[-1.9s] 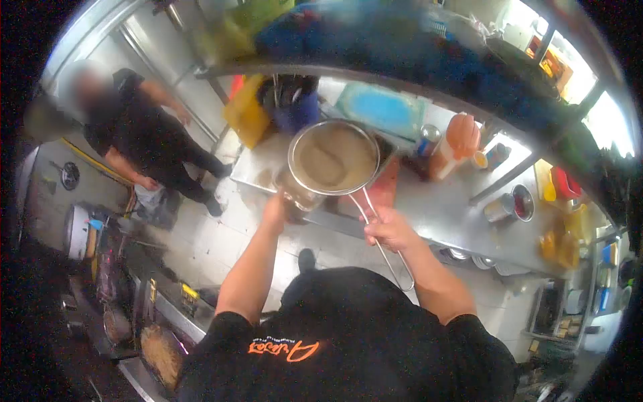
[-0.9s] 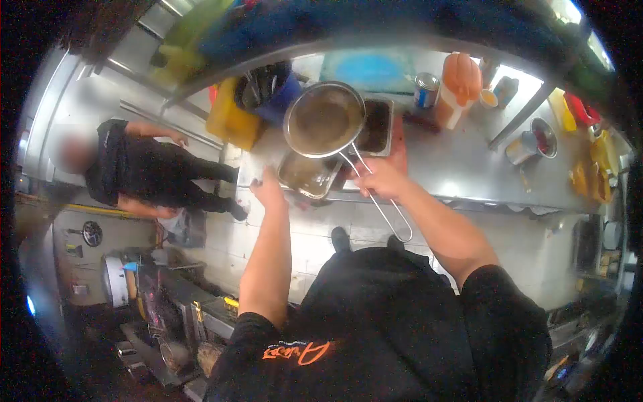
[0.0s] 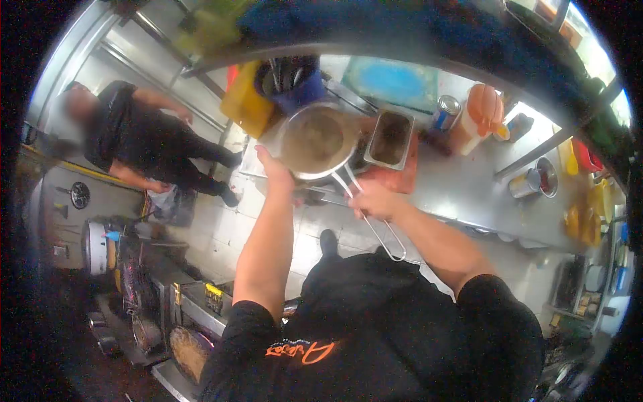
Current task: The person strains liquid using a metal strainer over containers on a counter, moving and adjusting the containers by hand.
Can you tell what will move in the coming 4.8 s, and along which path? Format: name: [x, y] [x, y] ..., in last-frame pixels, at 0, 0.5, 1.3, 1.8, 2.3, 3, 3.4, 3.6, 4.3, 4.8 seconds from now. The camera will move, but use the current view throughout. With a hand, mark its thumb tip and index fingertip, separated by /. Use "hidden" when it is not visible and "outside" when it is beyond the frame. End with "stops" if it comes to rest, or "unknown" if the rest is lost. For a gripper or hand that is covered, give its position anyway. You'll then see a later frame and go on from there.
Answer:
round metal strainer with long wire handle: [316, 142] [318, 143] [321, 131] [330, 127] [328, 127] [322, 135] [332, 131] [337, 125] [338, 118] [338, 119]
left hand: [255, 148]/[271, 144] [257, 144]/[260, 146] [260, 142]/[259, 145] [261, 140]/[257, 144] [264, 140]/[260, 143] [259, 144]/[271, 140] [260, 142]/[267, 140] [258, 140]/[265, 140] stops

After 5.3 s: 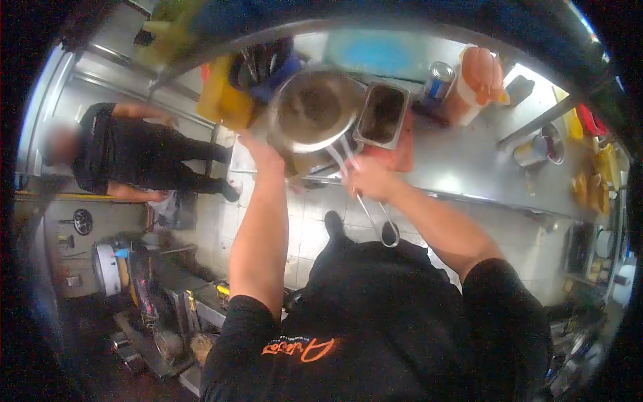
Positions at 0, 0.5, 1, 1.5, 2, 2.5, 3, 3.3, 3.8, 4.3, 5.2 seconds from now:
round metal strainer with long wire handle: [314, 111] [311, 118] [315, 111] [320, 106] [313, 110] [382, 91] [452, 100] [497, 126] [527, 147] [544, 163] [534, 169]
rectangular steel pan with light brown liquid: [308, 162] [308, 162] [308, 162] [308, 162] [308, 162] [285, 156] [251, 89] [360, 78] [508, 104] [500, 115] [316, 202]
left hand: [238, 128]/[243, 125] [237, 130]/[242, 129] [243, 133]/[243, 133] [237, 137]/[243, 139] [243, 140]/[243, 145] [272, 174]/[270, 173] [240, 148]/[244, 144] [274, 125]/[276, 117] [363, 104]/[348, 98] [388, 114]/[369, 103] [313, 224]/[305, 223]
right hand: [343, 178]/[344, 175] [351, 180]/[350, 178] [352, 179]/[352, 177] [350, 180]/[349, 176] [354, 182]/[353, 173] [419, 185]/[419, 171] [477, 213]/[479, 201] [515, 238]/[515, 225] [555, 241]/[552, 228] [563, 251]/[559, 239] [555, 250]/[552, 239]

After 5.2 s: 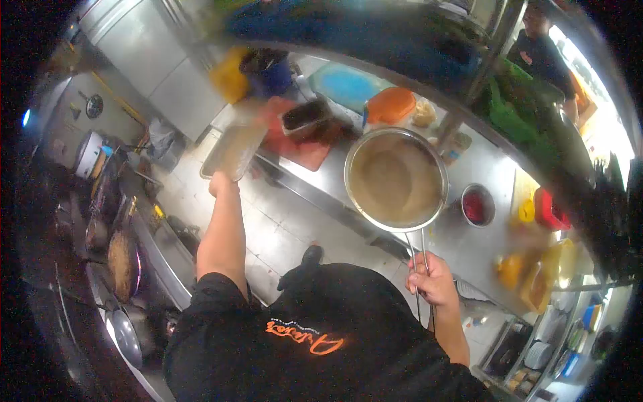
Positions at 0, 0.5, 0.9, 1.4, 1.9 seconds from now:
round metal strainer with long wire handle: [396, 180] [357, 153] [246, 114] [254, 118] [262, 112]
rectangular steel pan with light brown liquid: [234, 152] [259, 128] [254, 134] [248, 141] [248, 141]
left hand: [233, 177]/[229, 175] [256, 163]/[254, 160] [260, 178]/[262, 179] [260, 179]/[270, 183] [273, 173]/[280, 178]
right hand: [410, 278]/[411, 266] [375, 248]/[380, 236] [262, 172]/[267, 164] [260, 163]/[268, 159] [315, 126]/[323, 126]

